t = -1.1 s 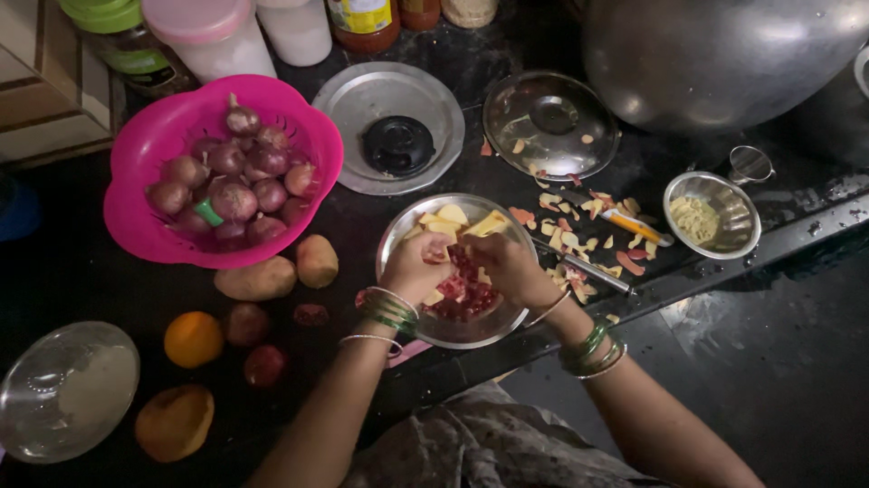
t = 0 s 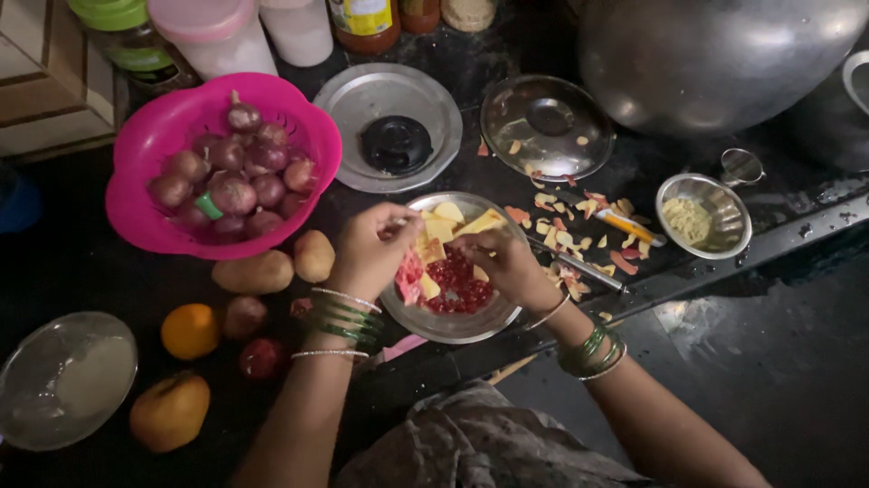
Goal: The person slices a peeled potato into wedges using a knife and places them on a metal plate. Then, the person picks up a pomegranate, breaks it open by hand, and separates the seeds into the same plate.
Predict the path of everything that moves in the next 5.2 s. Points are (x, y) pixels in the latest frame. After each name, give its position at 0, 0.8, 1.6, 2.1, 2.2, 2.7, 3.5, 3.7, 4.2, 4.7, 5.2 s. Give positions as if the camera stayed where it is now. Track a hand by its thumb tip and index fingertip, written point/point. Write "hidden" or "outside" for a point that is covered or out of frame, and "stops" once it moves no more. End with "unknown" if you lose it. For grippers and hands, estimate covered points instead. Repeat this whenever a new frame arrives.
pomegranate piece: (410, 274) (450, 299) (451, 292) (446, 283) (446, 283) (442, 288) (443, 295) (442, 295) (450, 290) (439, 261) (438, 257)
left hand: (421, 225)/(419, 221) (451, 257)/(451, 245) (455, 250)/(453, 237) (451, 239)/(450, 237) (451, 241)/(449, 239) (445, 244)/(440, 232) (454, 249)/(453, 240) (454, 251)/(450, 243) (455, 243)/(448, 242) (429, 216)/(430, 231) (422, 215)/(432, 228)
right hand: (467, 253)/(459, 241) (468, 256)/(461, 245) (468, 249)/(458, 243) (469, 242)/(458, 239) (471, 240)/(459, 239) (467, 252)/(465, 238) (469, 256)/(469, 260) (474, 258)/(471, 262) (469, 250)/(455, 242) (509, 249)/(510, 236) (466, 273)/(462, 264)

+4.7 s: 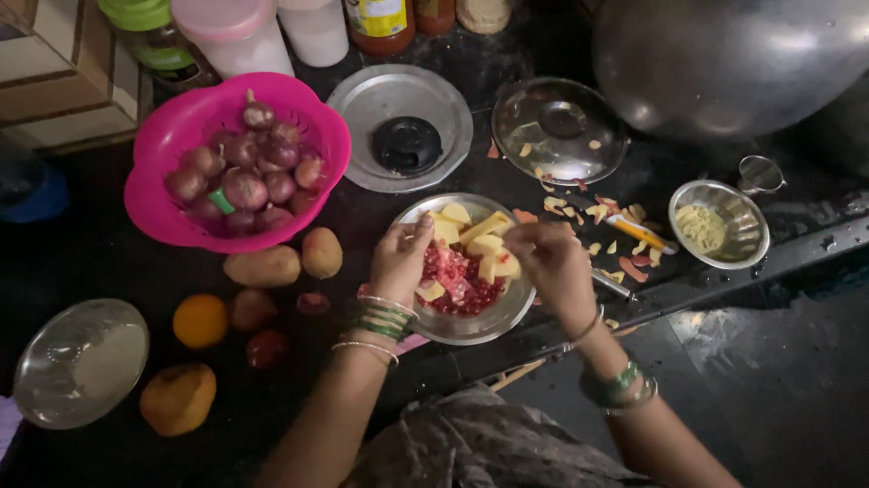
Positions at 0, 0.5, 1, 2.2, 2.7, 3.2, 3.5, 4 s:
left hand: (430, 216)/(431, 232) (423, 215)/(433, 228) (428, 230)/(438, 223) (444, 250)/(448, 248) (435, 247)/(442, 248) (454, 249)/(447, 243) stops
right hand: (508, 251)/(510, 238) (463, 274)/(460, 265) (449, 281)/(447, 236) (464, 251)/(455, 246) (464, 250)/(448, 247) (460, 258)/(457, 247) (465, 251)/(456, 245) (468, 240)/(454, 243)

